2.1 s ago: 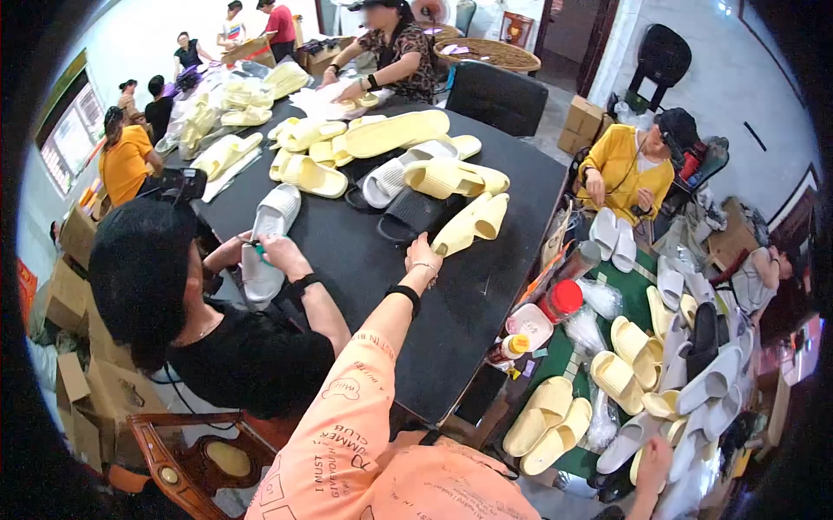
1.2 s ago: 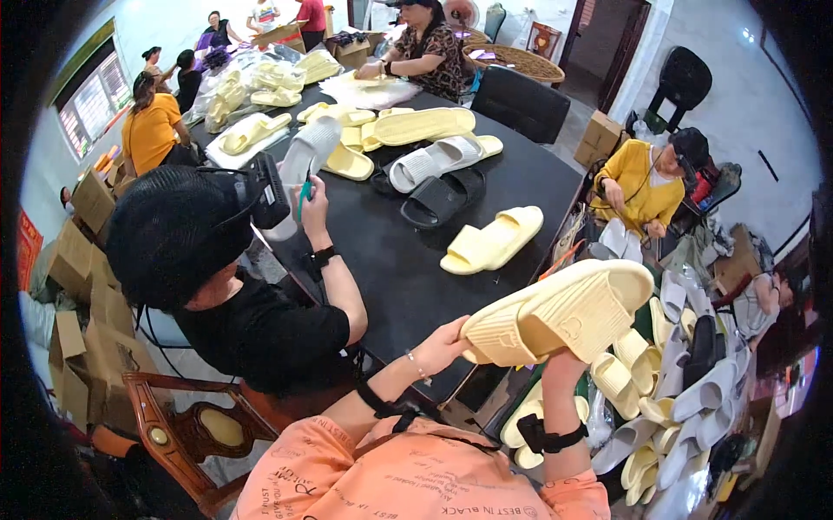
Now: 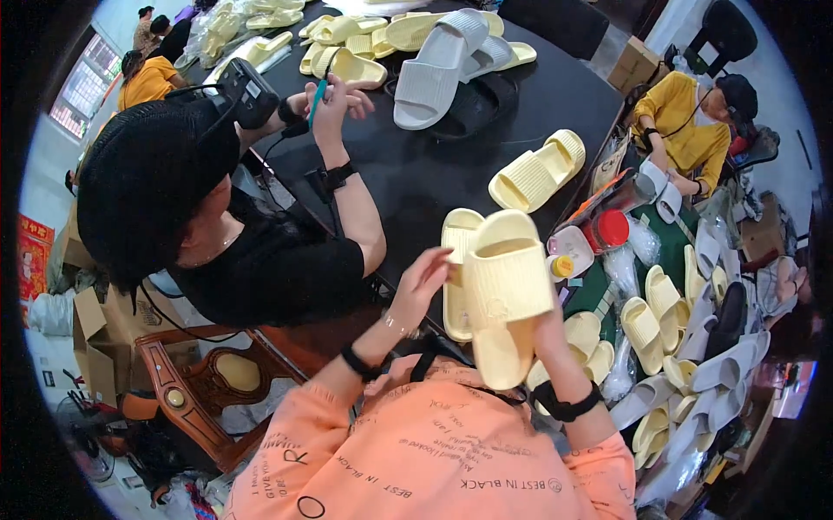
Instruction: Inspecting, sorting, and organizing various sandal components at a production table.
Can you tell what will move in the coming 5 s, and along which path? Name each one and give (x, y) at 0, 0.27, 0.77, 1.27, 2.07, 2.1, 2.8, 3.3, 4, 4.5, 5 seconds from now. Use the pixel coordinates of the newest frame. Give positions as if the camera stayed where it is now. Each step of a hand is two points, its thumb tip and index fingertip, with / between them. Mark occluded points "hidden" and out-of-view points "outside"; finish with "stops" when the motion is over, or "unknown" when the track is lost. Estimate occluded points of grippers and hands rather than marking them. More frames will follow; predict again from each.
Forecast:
pale yellow slide sandal: (505, 296) (424, 283) (424, 268) (438, 245) (439, 245) (439, 245) (439, 245) (439, 245) (439, 245) (438, 255) (439, 256)
pale yellow slide sandal: (459, 266) (469, 245) (478, 272) (487, 260) stops
left hand: (448, 269)/(448, 246) (413, 299)/(390, 261) (403, 272)/(392, 239) (419, 246)/(414, 217) (463, 284)/(445, 249) (463, 284)/(444, 249) (470, 286)/(448, 251) (475, 292)/(466, 261) (446, 235)/(451, 231) (458, 211)/(450, 215) (459, 205)/(454, 206)
right hand: (528, 290)/(524, 270) (441, 299)/(461, 263) (469, 301)/(494, 280) (564, 337)/(563, 329) (611, 385)/(617, 380) (611, 385)/(617, 379) (646, 407)/(644, 405) (584, 340)/(580, 344) (466, 297)/(457, 305) (437, 246)/(433, 251) (458, 289)/(453, 301)

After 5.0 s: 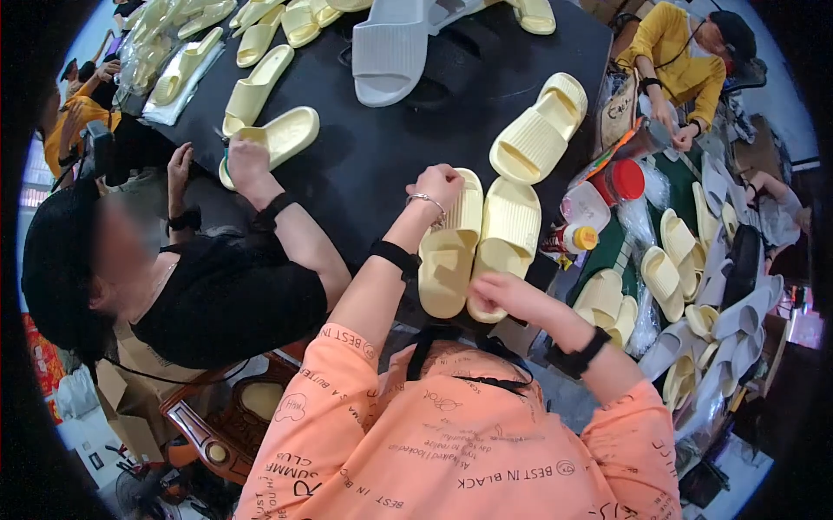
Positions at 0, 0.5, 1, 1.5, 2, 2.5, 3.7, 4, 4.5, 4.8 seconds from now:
pale yellow slide sandal: (506, 242) (506, 242) (508, 245) (498, 260) stops
thin clear plastic tie: hidden hidden hidden (513, 184) (495, 180) (492, 181) (495, 180) stops
left hand: (463, 181)/(457, 181) (506, 189)/(499, 186) (508, 191)/(503, 191) (510, 186)/(507, 186) (487, 169)/(491, 175) (486, 172)/(492, 178) (492, 177)/(493, 176) (494, 178)/(494, 177) stops
right hand: (480, 283)/(476, 296) (506, 301)/(500, 286) (491, 264)/(498, 244) (517, 200)/(523, 195) (509, 186)/(506, 181) (498, 191)/(496, 191) stops

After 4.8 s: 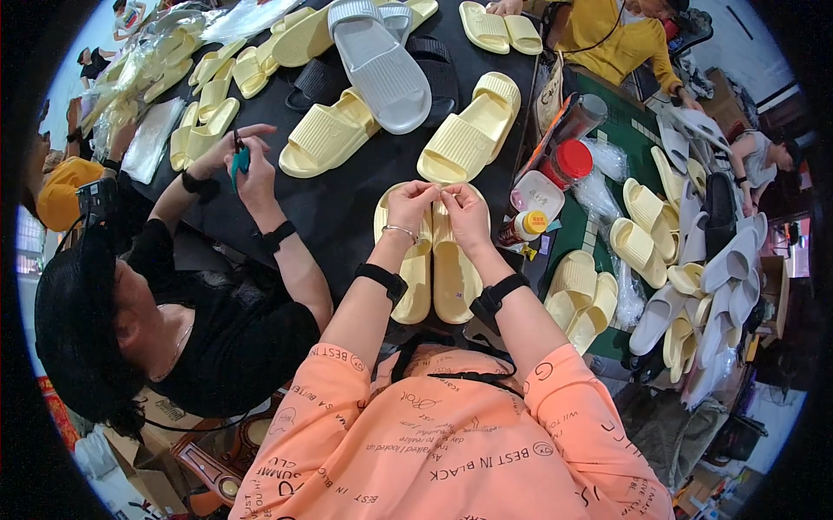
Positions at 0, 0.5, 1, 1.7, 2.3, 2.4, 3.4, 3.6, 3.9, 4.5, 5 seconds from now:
left hand: (437, 188)/(438, 188) (426, 184)/(430, 184) (448, 188)/(449, 190) (448, 188)/(448, 190) (446, 187)/(446, 186) (447, 187)/(447, 186) (455, 185)/(454, 186) (455, 183)/(454, 183) (449, 184)/(450, 185) (452, 178)/(453, 181) (445, 171)/(445, 171)
right hand: (443, 192)/(442, 194) (437, 189)/(436, 188) (456, 189)/(454, 192) (453, 192)/(451, 193) (455, 189)/(452, 195) (456, 188)/(453, 195) (460, 187)/(458, 194) (458, 186)/(456, 194) (456, 187)/(454, 193) (457, 181)/(455, 189) (455, 180)/(451, 183)

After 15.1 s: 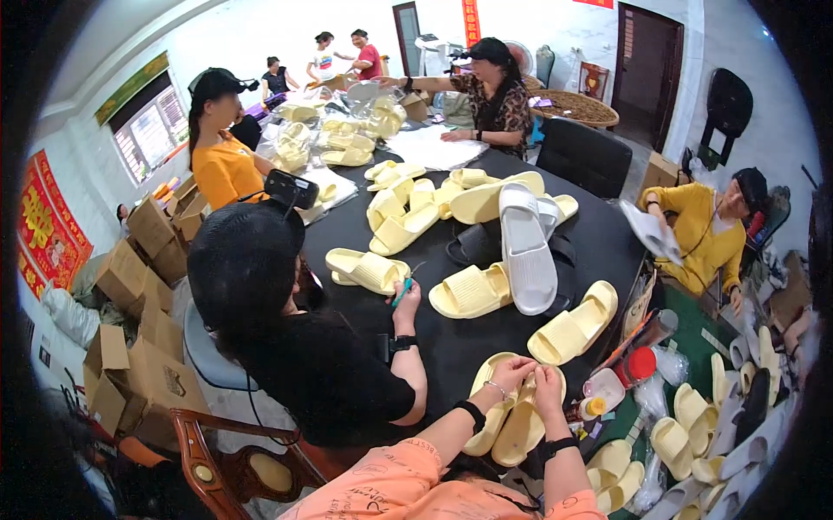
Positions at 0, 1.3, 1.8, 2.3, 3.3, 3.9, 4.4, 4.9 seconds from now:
pale yellow slide sandal: (489, 400) (489, 400) (489, 400) (493, 396) (738, 442) hidden hidden hidden
pale yellow slide sandal: (525, 421) (525, 421) (525, 421) (525, 406) (738, 436) hidden hidden hidden
left hand: (534, 364)/(536, 363) (536, 364)/(537, 363) (530, 362)/(534, 360) (528, 358)/(532, 359) (589, 424)/(567, 434) (618, 462)/(599, 482) (589, 462)/(583, 479) (526, 373)/(518, 369)
right hand: (538, 368)/(535, 374) (540, 367)/(536, 368) (540, 364)/(540, 362) (491, 423)/(493, 415) (705, 464)/(722, 445) unknown

